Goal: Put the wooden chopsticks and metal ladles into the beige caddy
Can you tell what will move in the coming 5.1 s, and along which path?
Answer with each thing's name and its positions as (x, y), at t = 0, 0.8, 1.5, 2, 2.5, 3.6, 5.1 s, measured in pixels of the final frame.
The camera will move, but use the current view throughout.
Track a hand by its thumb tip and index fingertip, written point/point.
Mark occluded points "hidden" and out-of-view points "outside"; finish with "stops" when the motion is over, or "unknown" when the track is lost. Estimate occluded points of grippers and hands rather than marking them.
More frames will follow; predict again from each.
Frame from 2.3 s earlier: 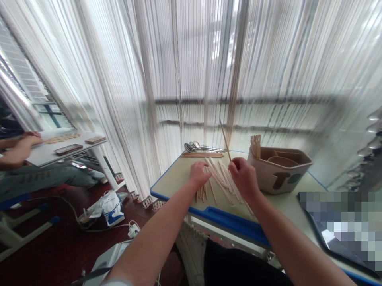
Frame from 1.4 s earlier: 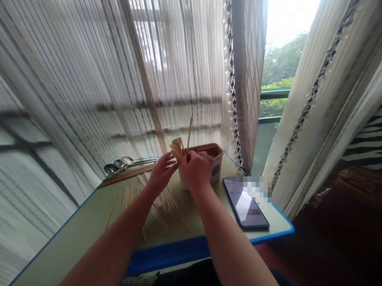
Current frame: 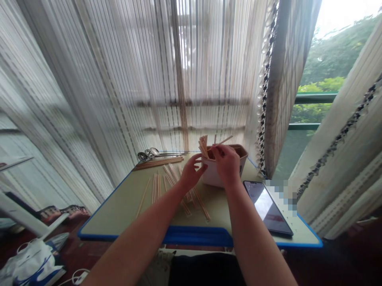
left hand: (206, 166)/(203, 155) (207, 166)/(203, 156) (194, 158)/(192, 150) (141, 177)/(142, 171) (146, 180)/(148, 174) (160, 169)/(158, 171) (199, 172)/(201, 157)
right hand: (215, 147)/(213, 148) (214, 137)/(214, 136) (210, 143)/(208, 135) (159, 203)/(164, 202) unknown

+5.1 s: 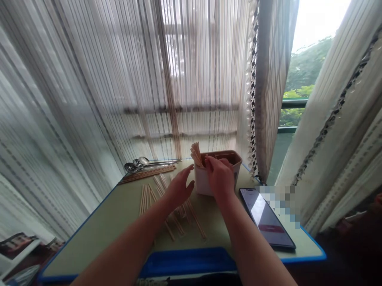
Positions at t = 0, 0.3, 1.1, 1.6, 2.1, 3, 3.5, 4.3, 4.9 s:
light wooden chopstick: hidden hidden hidden hidden (153, 210) (225, 125) (201, 147) hidden hidden
left hand: (192, 182)/(193, 165) (193, 183)/(195, 165) (193, 182)/(195, 166) (152, 172)/(151, 168) (142, 178)/(143, 171) (150, 171)/(149, 170) (190, 169)/(188, 154) (180, 165)/(181, 156) (141, 179)/(142, 176)
right hand: (207, 161)/(206, 156) (215, 156)/(212, 150) (198, 149)/(197, 150) (163, 205)/(163, 203) (164, 215)/(168, 219) (214, 148)/(214, 147) (203, 162)/(204, 163) (203, 161)/(204, 152) (169, 197)/(166, 190)

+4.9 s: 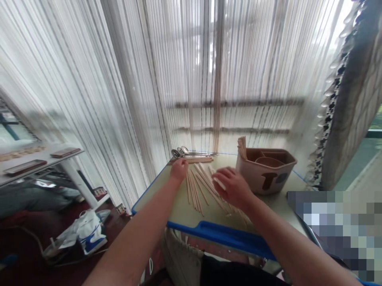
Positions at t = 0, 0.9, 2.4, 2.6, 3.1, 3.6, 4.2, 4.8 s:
light wooden chopstick: hidden (200, 182) (263, 132) (254, 133) (249, 136) hidden hidden hidden
left hand: (186, 163)/(187, 162) (187, 166)/(189, 164) (238, 166)/(238, 153) (239, 168)/(240, 156) (240, 168)/(240, 156) (240, 167)/(240, 157) (190, 163)/(194, 161) (192, 172)/(194, 168)
right hand: (217, 181)/(213, 175) (210, 194)/(215, 198) (256, 154)/(254, 152) (256, 156)/(254, 151) (253, 154)/(251, 158) (250, 156)/(249, 156) (202, 201)/(196, 193) (213, 192)/(213, 194)

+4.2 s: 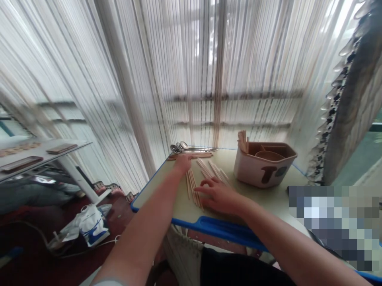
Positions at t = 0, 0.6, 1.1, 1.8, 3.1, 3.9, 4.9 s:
light wooden chopstick: hidden (202, 180) (216, 166) (252, 130) hidden hidden hidden
left hand: (190, 159)/(194, 157) (191, 168)/(193, 164) (198, 166)/(198, 163) (216, 161)/(217, 155) (241, 163)/(241, 156) (200, 159)/(201, 158) (196, 160)/(197, 158)
right hand: (202, 198)/(196, 189) (213, 188)/(213, 190) (221, 173)/(220, 179) (254, 151)/(252, 153) (248, 152)/(247, 149) (216, 191)/(219, 193) (221, 174)/(218, 170)

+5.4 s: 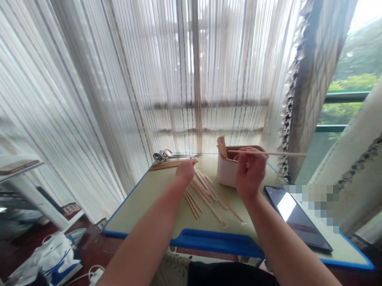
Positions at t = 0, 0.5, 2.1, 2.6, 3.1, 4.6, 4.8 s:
light wooden chopstick: (267, 153) (231, 141) hidden hidden hidden hidden hidden
light wooden chopstick: hidden hidden hidden (188, 187) (216, 162) (262, 159) (262, 158)
left hand: (192, 165)/(195, 165) (204, 169)/(210, 165) (178, 173)/(178, 172) (180, 173)/(181, 172) unknown
right hand: (243, 155)/(243, 152) (234, 153)/(233, 152) (195, 202)/(198, 203) (198, 200)/(201, 199) (217, 164)/(215, 162) (232, 153)/(230, 153) (233, 150)/(231, 149)

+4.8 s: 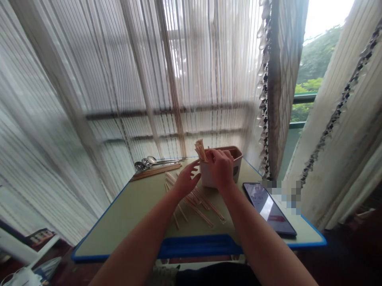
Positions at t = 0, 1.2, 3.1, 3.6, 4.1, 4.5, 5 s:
light wooden chopstick: hidden hidden (184, 203) (211, 147) (228, 137) (214, 141) hidden
right hand: (209, 153)/(208, 153) (195, 144)/(198, 147) (178, 194)/(183, 197) (207, 160)/(206, 162) (224, 146)/(223, 146) (215, 151)/(215, 151) (212, 153)/(210, 152)

